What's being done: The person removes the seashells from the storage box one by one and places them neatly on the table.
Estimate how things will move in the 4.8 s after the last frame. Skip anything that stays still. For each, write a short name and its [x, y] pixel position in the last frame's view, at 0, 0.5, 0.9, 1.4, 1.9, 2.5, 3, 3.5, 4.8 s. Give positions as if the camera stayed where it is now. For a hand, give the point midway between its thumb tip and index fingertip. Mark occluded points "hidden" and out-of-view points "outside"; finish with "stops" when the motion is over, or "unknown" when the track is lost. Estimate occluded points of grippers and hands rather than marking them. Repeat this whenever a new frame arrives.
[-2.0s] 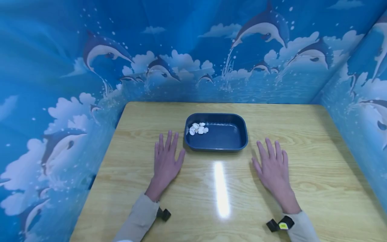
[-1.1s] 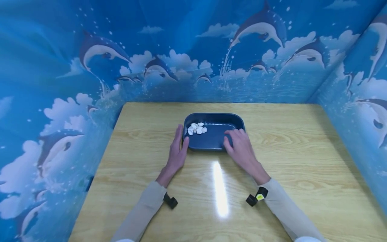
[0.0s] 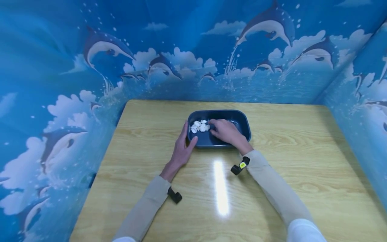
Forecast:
small white seashell: [207, 128] [208, 130] [208, 131] [207, 132] [208, 133] [208, 134] [209, 134] [209, 134] [204, 161]
right hand: [208, 128] [207, 129] [207, 130] [208, 132] [208, 134] [208, 135] [209, 135] [210, 135] [205, 162]

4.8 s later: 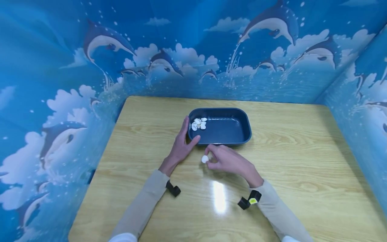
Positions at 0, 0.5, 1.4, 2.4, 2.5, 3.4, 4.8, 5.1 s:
right hand: [206, 160] [202, 161] [200, 160] [206, 154] [207, 152] [206, 129] [202, 132] [207, 132]

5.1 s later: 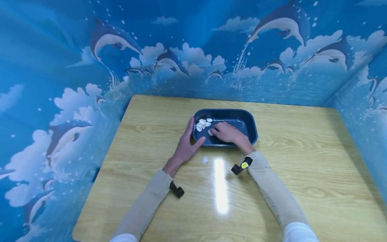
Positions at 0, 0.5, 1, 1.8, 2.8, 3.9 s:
small white seashell: [210, 133] [211, 134] [211, 135] [213, 133] [216, 132] [216, 144]
right hand: [212, 133] [210, 134] [211, 134] [212, 133] [215, 133] [215, 145]

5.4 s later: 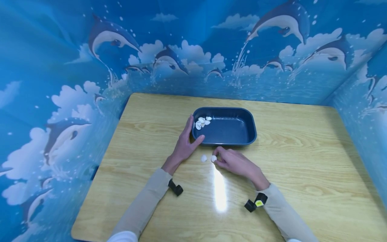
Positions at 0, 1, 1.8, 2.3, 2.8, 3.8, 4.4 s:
small white seashell: [207, 122] [207, 122] [207, 122] [207, 122] [207, 122] [213, 131] [214, 133]
right hand: [214, 159] [214, 160] [217, 136] [212, 129] [208, 125] [212, 131] [214, 133]

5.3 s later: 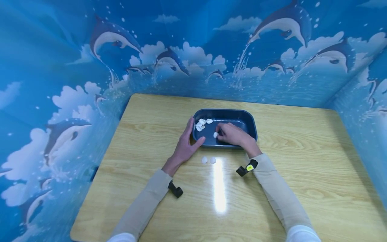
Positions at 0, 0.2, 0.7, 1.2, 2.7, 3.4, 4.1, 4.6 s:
small white seashell: [216, 135] [216, 135] [217, 134] [221, 133] [223, 158] stops
right hand: [216, 135] [215, 135] [217, 134] [222, 133] [224, 160] stops

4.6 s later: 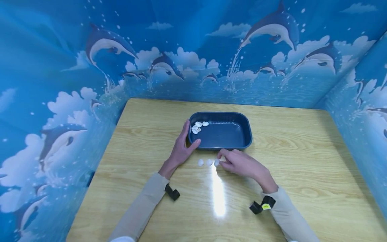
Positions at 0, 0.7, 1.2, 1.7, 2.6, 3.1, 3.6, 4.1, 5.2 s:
small white seashell: [205, 124] [205, 124] [205, 124] [205, 124] [207, 130] [209, 130] [209, 133] stops
right hand: [218, 162] [216, 137] [208, 129] [206, 127] [206, 132] [208, 128] [211, 133] stops

